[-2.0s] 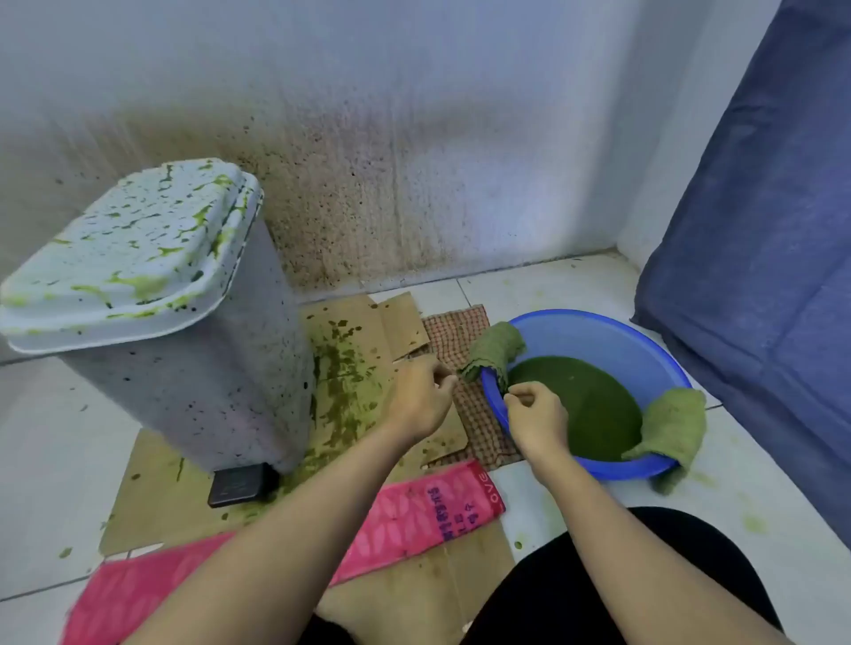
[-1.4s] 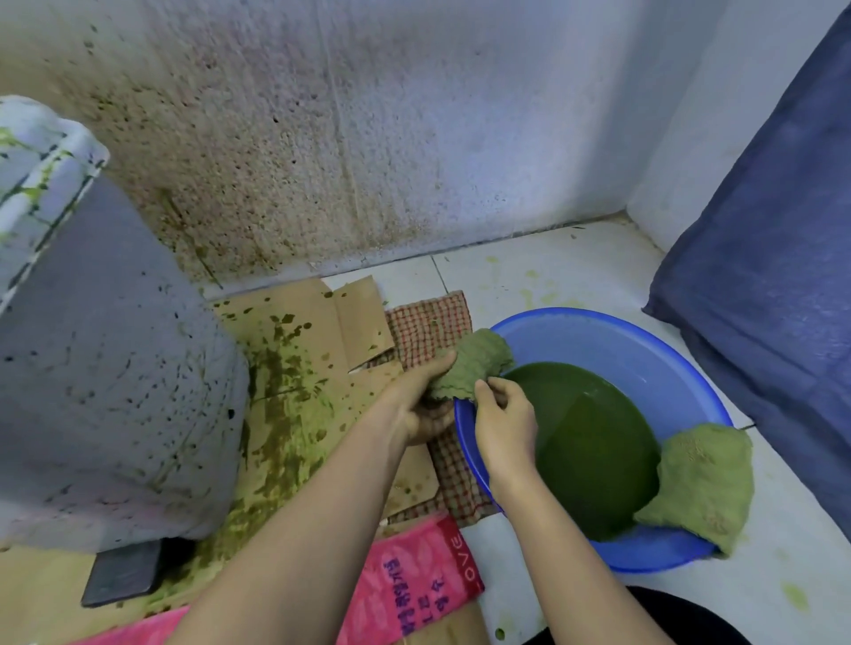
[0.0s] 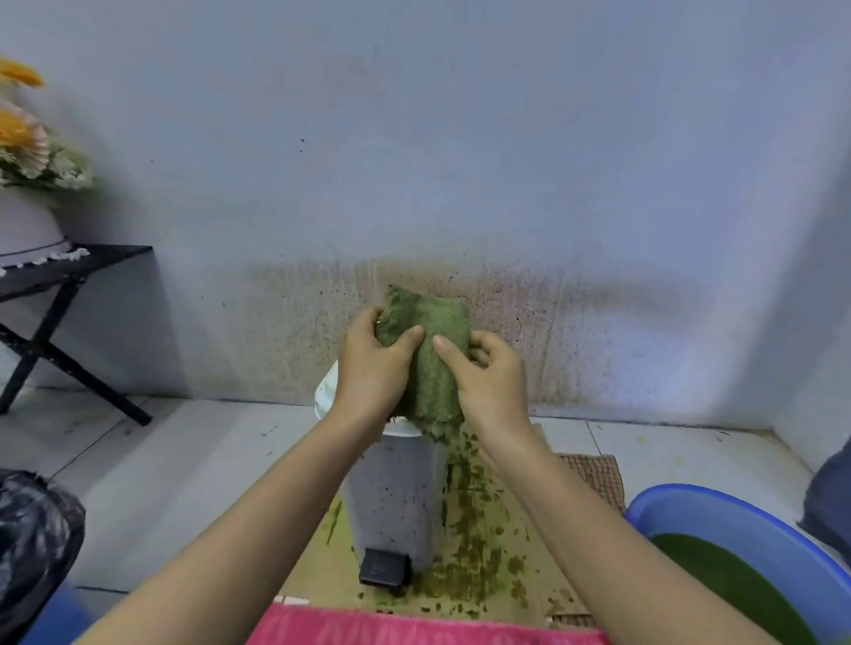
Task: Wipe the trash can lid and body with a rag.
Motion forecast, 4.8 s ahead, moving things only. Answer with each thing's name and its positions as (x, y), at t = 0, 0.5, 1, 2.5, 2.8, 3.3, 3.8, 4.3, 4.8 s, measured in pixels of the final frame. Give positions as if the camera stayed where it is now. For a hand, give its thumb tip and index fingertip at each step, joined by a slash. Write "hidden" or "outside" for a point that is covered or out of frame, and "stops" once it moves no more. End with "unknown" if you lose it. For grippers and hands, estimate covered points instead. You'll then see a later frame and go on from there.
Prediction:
green rag: (428, 359) (422, 368) (418, 321) (423, 341) (412, 387) (432, 352) (445, 349) (431, 413) (368, 391)
gray pedal trash can with white lid: (392, 465) (390, 422) (394, 413) (392, 424) (388, 429) (390, 423) (393, 423) (393, 421) (358, 411)
left hand: (417, 325)/(410, 309) (430, 343)/(411, 321) (422, 308)/(414, 291) (380, 337)/(381, 316) (382, 341)/(385, 345) (402, 332)/(399, 328) (405, 335)/(401, 321) (419, 338)/(404, 321) (351, 325)/(344, 332)
right hand: (437, 334)/(439, 343) (445, 332)/(442, 337) (443, 352)/(448, 337) (426, 336)/(433, 319) (414, 362)/(422, 338) (445, 327)/(451, 315) (457, 327)/(460, 314) (450, 383)/(462, 360) (368, 386)/(382, 361)

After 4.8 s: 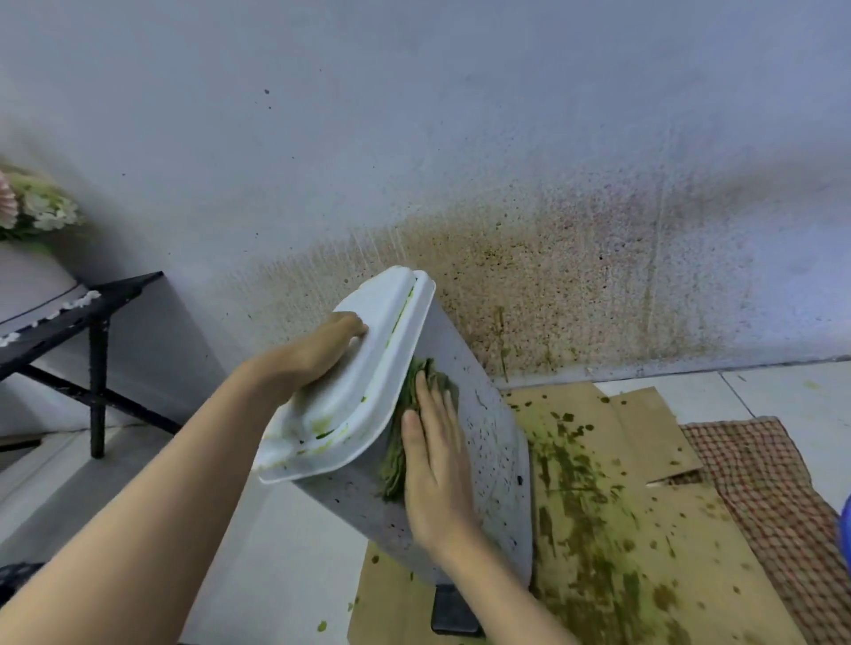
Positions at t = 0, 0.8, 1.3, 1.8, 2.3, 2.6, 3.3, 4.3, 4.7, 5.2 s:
green rag: (406, 419) (424, 354) (438, 433) (426, 359) (496, 445) (492, 484) (463, 490) (438, 397) (463, 413) (593, 465)
gray pedal trash can with white lid: (406, 432) (394, 424) (399, 426) (392, 429) (390, 426) (396, 426) (396, 423) (412, 430) (425, 437) (475, 456)
left hand: (370, 322)/(366, 332) (377, 338)/(350, 309) (371, 337)/(348, 312) (364, 340)/(356, 317) (364, 338)/(357, 318) (367, 338)/(362, 318) (361, 340)/(360, 318) (405, 333)/(374, 305) (462, 337)/(408, 291) (515, 323)/(491, 314)
right hand: (404, 411)/(419, 368) (430, 336)/(442, 316) (413, 460)/(413, 415) (413, 362)/(422, 330) (496, 448)/(505, 424) (480, 498)/(487, 469) (448, 515)/(457, 474) (424, 418)/(425, 384) (453, 452)/(449, 407) (610, 445)/(606, 400)

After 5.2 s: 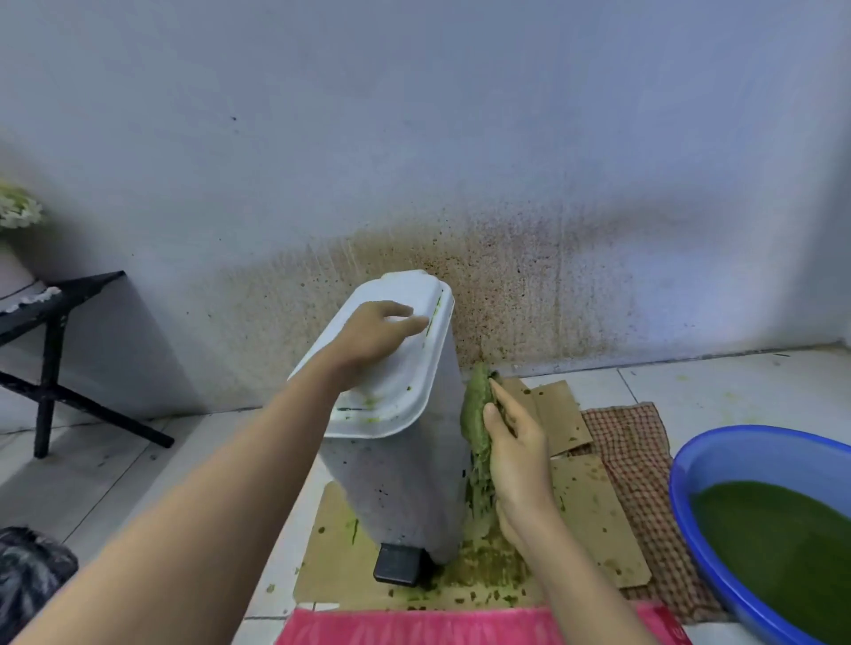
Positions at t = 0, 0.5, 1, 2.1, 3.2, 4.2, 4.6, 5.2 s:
green rag: (477, 419) (390, 324) (405, 273) (377, 367) (411, 359) (387, 313) (394, 376) (374, 349)
gray pedal trash can with white lid: (396, 419) (383, 421) (377, 415) (384, 433) (439, 430) (438, 419) stops
left hand: (427, 316)/(414, 311) (324, 335)/(335, 322) (321, 334)/(329, 317) (325, 335)/(319, 362) (369, 318)/(347, 323) (370, 314)/(391, 288) (399, 325)/(385, 319) (370, 320)/(385, 318)
right hand: (487, 403)/(490, 373) (346, 343)/(354, 306) (354, 290)/(372, 277) (427, 337)/(432, 336) (448, 345)/(447, 325) (441, 322)/(448, 305) (405, 325)/(439, 307) (410, 328)/(438, 305)

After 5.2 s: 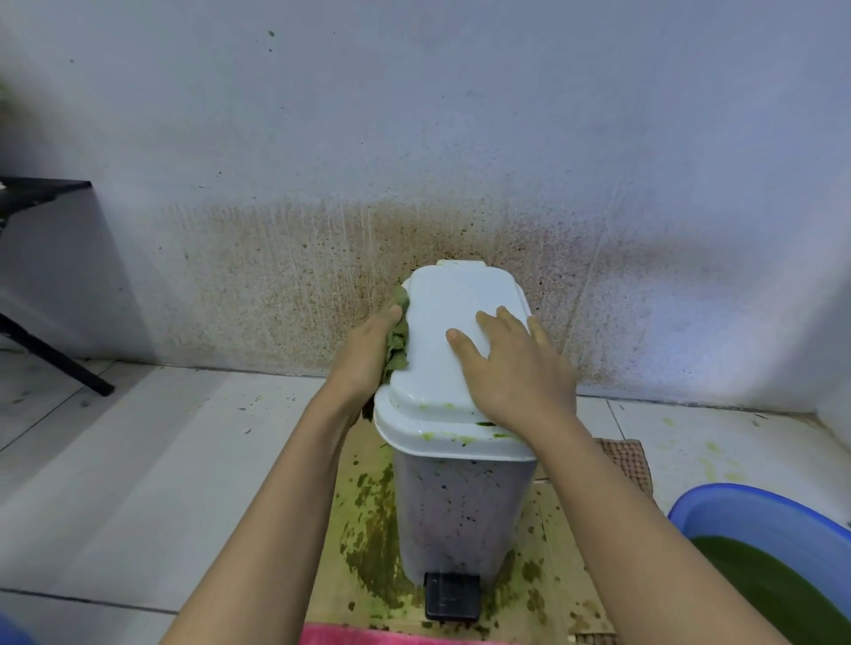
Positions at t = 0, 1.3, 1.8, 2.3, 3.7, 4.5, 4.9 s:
green rag: (396, 339) (507, 341) (562, 367) (466, 404) (463, 460) (467, 464) (369, 391)
gray pedal trash can with white lid: (460, 432) (527, 416) (520, 421) (541, 416) (540, 424) (504, 432) (466, 443)
left hand: (401, 306)/(413, 306) (482, 316)/(471, 311) (537, 339)/(532, 323) (455, 384)/(454, 376) (452, 437)/(451, 425) (438, 414)/(460, 416) (345, 336)/(371, 337)
right hand: (455, 326)/(481, 305) (534, 313)/(544, 284) (560, 320)/(558, 289) (589, 321)/(584, 292) (590, 321)/(585, 297) (490, 311)/(496, 293) (497, 357)/(491, 326)

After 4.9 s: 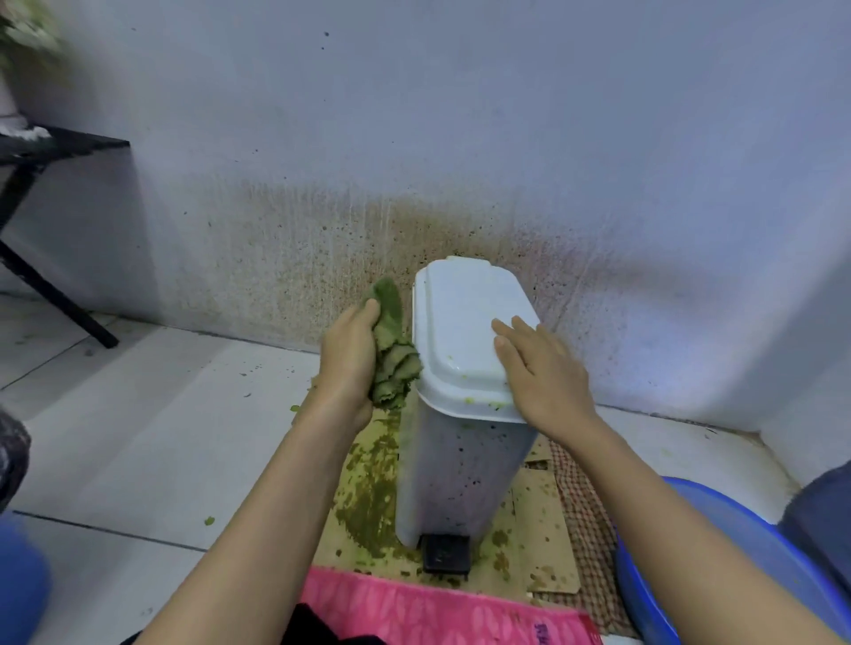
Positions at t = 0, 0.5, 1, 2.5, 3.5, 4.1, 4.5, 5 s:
green rag: (392, 351) (474, 306) (531, 351) (434, 341) (473, 386) (454, 435) (426, 460) (440, 481)
gray pedal trash can with white lid: (465, 406) (476, 401) (477, 409) (469, 381) (462, 367) (458, 365) (449, 364) (450, 362)
left hand: (378, 303)/(399, 307) (476, 281)/(464, 298) (534, 352)/(540, 337) (451, 364)/(445, 326) (467, 410)/(493, 387) (440, 453)/(465, 442) (408, 470)/(438, 466) (418, 507)/(455, 496)
right hand: (500, 335)/(496, 312) (560, 359)/(554, 337) (569, 355)/(547, 338) (502, 349)/(522, 325) (515, 342)/(510, 321) (482, 377)/(498, 354) (471, 380)/(496, 353) (475, 379)/(499, 354)

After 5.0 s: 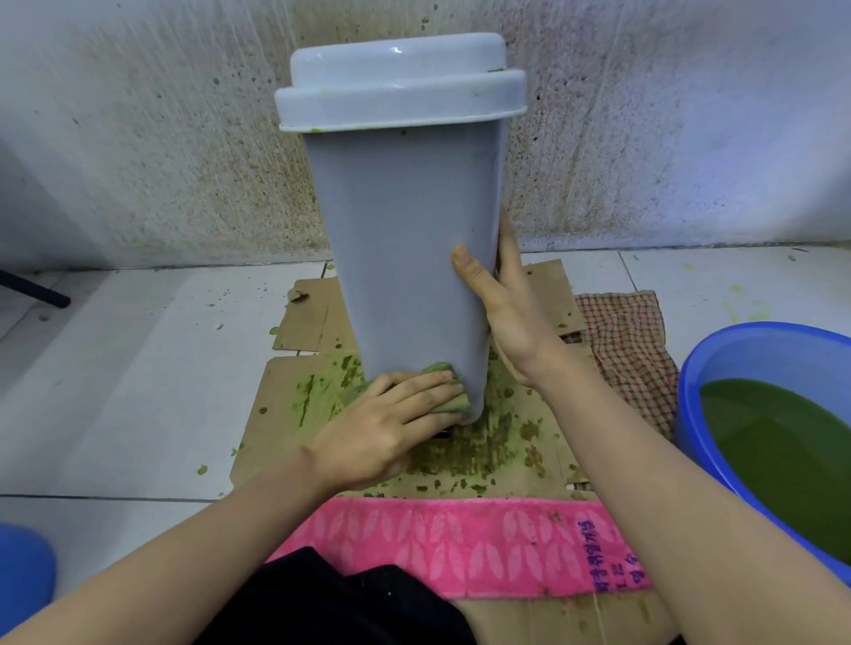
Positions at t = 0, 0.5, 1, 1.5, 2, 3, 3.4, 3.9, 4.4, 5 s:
green rag: (436, 391) (313, 412) (255, 435) (201, 369) (451, 130) (475, 198) (472, 120) (485, 81) (597, 112) (564, 160)
gray pedal trash can with white lid: (410, 233) (408, 248) (409, 293) (416, 298) (416, 298) (412, 279) (422, 278) (419, 260) (409, 265) (417, 281)
left hand: (412, 427)/(458, 405) (305, 402)/(317, 369) (262, 379)/(285, 383) (154, 284)/(176, 308) outside/(390, 8) (374, 92)/(368, 142) (387, 113)/(373, 140) (348, 125)/(312, 128) (338, 130)/(331, 131) (364, 112)/(382, 129)
right hand: (450, 250)/(487, 204) (449, 289)/(472, 236) (450, 360)/(478, 309) (606, 304)/(642, 269) outside (489, 123)/(497, 94) (453, 42)/(468, 57) (439, 30)/(436, 70) (582, 19)/(564, 67) (607, 63)/(615, 71)

